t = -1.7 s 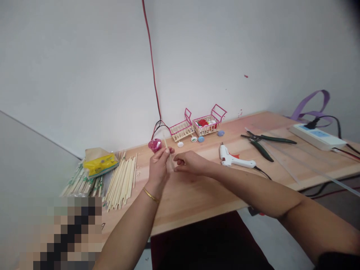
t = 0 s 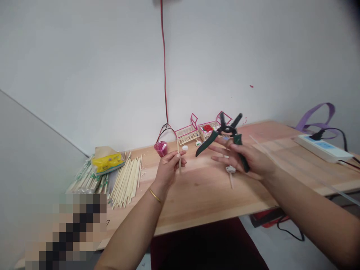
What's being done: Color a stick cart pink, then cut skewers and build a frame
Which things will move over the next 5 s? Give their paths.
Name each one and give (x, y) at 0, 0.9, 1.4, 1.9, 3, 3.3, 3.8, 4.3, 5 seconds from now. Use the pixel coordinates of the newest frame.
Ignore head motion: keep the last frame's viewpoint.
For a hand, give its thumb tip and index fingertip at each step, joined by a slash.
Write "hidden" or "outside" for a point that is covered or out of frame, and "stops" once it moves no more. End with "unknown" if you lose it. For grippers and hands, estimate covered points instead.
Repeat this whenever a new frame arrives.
green-handled cutters: (226, 137) (199, 137) stops
white hot glue gun: (231, 167) (235, 159) (248, 146) (246, 145) (245, 146) (244, 146) (234, 144) (232, 143) (241, 147)
small bunch of bamboo skewer pieces: (179, 157) (183, 159) (179, 156) (179, 156) (178, 155) (178, 155) (178, 156) (179, 156) (169, 154)
left hand: (181, 154)/(184, 154) (184, 160)/(187, 160) (183, 158)/(185, 158) (181, 157)/(184, 157) (180, 156)/(183, 156) (181, 156)/(184, 156) (181, 156)/(184, 156) (181, 156)/(184, 156) (172, 153)/(175, 153)
right hand: (228, 143)/(227, 149) (243, 166)/(241, 164) (253, 151)/(247, 153) (250, 154)/(245, 151) unknown

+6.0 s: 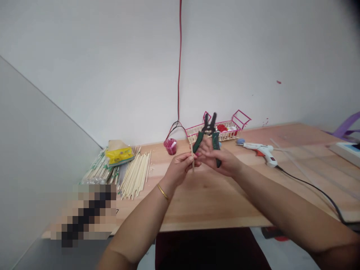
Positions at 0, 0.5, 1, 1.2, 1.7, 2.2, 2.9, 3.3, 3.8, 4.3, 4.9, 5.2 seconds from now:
green-handled cutters: (208, 136) (214, 149) (204, 151) (205, 153) (203, 156) (201, 157) (203, 158) (204, 157) (200, 167) (201, 168) (212, 157) (223, 164)
small bunch of bamboo skewer pieces: (192, 157) (188, 157) (190, 158) (190, 159) (191, 160) (191, 160) (194, 160) (195, 155) (189, 171) (188, 172) (180, 168) (186, 163)
left hand: (194, 157)/(196, 158) (190, 154)/(191, 156) (192, 155)/(193, 156) (192, 156)/(194, 156) (194, 158)/(196, 158) (194, 160)/(198, 161) (195, 160)/(199, 164) (195, 157)/(196, 165) (194, 168)/(193, 168) (194, 170)/(192, 169) (185, 159)/(185, 158) (186, 155)/(184, 153)
right hand: (204, 153)/(198, 137) (227, 160)/(213, 142) (220, 161)/(202, 144) (218, 163)/(203, 146) (218, 165)/(202, 148) (216, 164)/(198, 147) (218, 164)/(201, 149) (218, 170)/(203, 152) (212, 180)/(210, 179) (212, 183)/(211, 179) (219, 168)/(217, 160) (217, 168)/(215, 153)

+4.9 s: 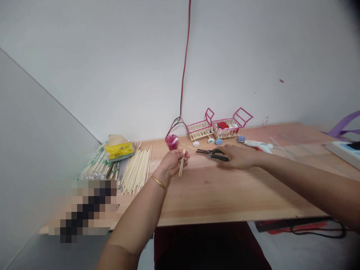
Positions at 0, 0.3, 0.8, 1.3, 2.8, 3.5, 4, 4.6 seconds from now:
green-handled cutters: (214, 154) (224, 161) (228, 157) stops
small bunch of bamboo skewer pieces: (182, 164) (188, 159) (192, 159) (192, 157) (189, 155) (193, 158) stops
left hand: (187, 155)/(187, 154) (188, 151)/(186, 149) (191, 151)/(189, 152) (174, 140)/(177, 146) (187, 146)/(185, 146) (194, 158)/(195, 160) (195, 159)/(195, 161) (196, 154)/(197, 153)
right hand: (221, 165)/(218, 157) (218, 164)/(216, 150) (191, 163)/(195, 168) (194, 165)/(196, 168) (192, 165)/(190, 167) (194, 166)/(194, 168) stops

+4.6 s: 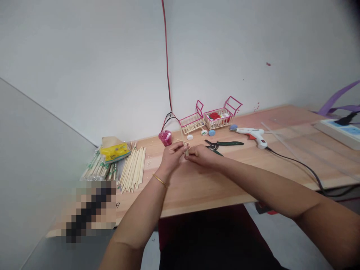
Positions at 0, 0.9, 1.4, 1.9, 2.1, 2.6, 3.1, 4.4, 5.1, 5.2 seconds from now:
green-handled cutters: (219, 146) (219, 146) (219, 146) (218, 149) (217, 150) (219, 146) (206, 145) (200, 150) stops
small bunch of bamboo skewer pieces: (187, 151) (187, 151) (187, 150) (184, 150) (185, 152) (184, 151) (189, 153) (192, 155) stops
left hand: (188, 147)/(189, 146) (188, 148)/(190, 147) (189, 148)/(191, 147) (185, 144)/(187, 144) (187, 145)/(188, 146) (186, 146)/(187, 146) (191, 150)/(193, 152) (195, 156)/(198, 161) (197, 156)/(197, 158) (197, 155)/(195, 157)

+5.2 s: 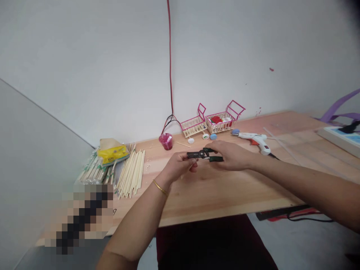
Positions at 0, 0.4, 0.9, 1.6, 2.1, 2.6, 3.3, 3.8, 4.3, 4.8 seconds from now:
green-handled cutters: (205, 154) (215, 154) (227, 153) stops
small bunch of bamboo skewer pieces: (193, 163) (182, 159) (186, 156) (193, 154) (197, 152) (198, 152) (198, 152) (194, 156) stops
long bamboo skewer: hidden hidden hidden hidden hidden hidden (151, 156) (188, 143) (191, 152) (193, 152)
left hand: (200, 160)/(198, 163) (185, 150)/(183, 150) (188, 150)/(183, 148) (194, 156)/(194, 153) (145, 155)/(142, 156) (142, 162)/(141, 161) (147, 144)/(145, 142) (192, 150)/(190, 150) (195, 157)/(194, 160) (197, 158)/(196, 162)
right hand: (216, 161)/(207, 153) (220, 161)/(217, 146) (190, 165)/(188, 165) (191, 162)/(193, 166) (193, 159)/(194, 162) (194, 159)/(195, 162) (194, 158)/(196, 162) (193, 164)/(191, 166) (192, 166)/(193, 167) (193, 167)/(197, 172)

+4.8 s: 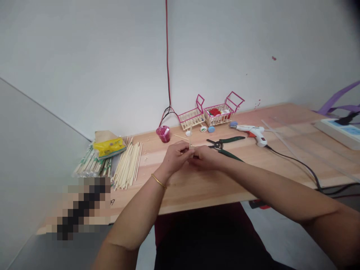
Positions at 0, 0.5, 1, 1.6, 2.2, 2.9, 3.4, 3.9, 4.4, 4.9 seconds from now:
green-handled cutters: (223, 146) (223, 146) (223, 146) (223, 146) (223, 146) (223, 146) (220, 139) (217, 133) (201, 139) (197, 143)
small bunch of bamboo skewer pieces: (191, 149) (190, 149) (191, 150) (186, 149) (186, 147) (186, 150) (184, 150) (183, 150) (183, 151) (186, 152)
long bamboo skewer: (190, 144) (187, 143) (188, 143) (183, 144) (183, 141) (184, 141) (180, 140) (180, 138) (183, 141) (190, 138)
left hand: (193, 149)/(192, 154) (192, 150)/(191, 154) (192, 149)/(192, 154) (187, 147)/(186, 151) (187, 145)/(189, 144) (189, 144)/(191, 144) (185, 142)/(186, 142) (186, 144)/(187, 144) (188, 146)/(190, 147) (191, 150)/(194, 151)
right hand: (189, 158)/(193, 164) (189, 159)/(193, 163) (189, 158)/(193, 162) (185, 155)/(186, 158) (186, 155)/(188, 159) (189, 158)/(191, 158) unknown

